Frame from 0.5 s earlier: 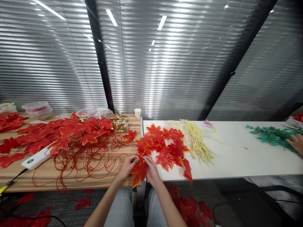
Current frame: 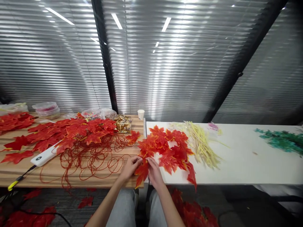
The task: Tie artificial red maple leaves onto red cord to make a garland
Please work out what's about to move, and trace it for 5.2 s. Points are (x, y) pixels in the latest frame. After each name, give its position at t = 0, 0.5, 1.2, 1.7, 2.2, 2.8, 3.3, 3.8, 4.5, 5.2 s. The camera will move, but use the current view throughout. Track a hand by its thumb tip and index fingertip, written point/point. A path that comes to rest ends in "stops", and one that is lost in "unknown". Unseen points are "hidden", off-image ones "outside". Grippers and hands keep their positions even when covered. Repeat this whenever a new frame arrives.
red artificial maple leaf: (142, 172) (140, 174) (138, 174) (137, 171) (140, 167) (141, 171) (137, 175) (137, 175) (141, 168) (150, 186)
left hand: (142, 160)/(143, 164) (143, 161)/(142, 165) (142, 165)/(144, 164) (139, 164)/(140, 164) (141, 164)/(143, 164) (142, 165)/(144, 163) (141, 162)/(143, 162) (140, 163)/(143, 158) (140, 165)/(145, 161) (147, 173)/(147, 170)
right hand: (149, 160)/(149, 158) (146, 161)/(145, 160) (145, 161)/(144, 158) (143, 162)/(143, 158) (145, 162)/(145, 159) (148, 160)/(146, 159) (142, 162)/(142, 163) (142, 160)/(141, 160) (149, 158)/(147, 158) (154, 168)/(153, 168)

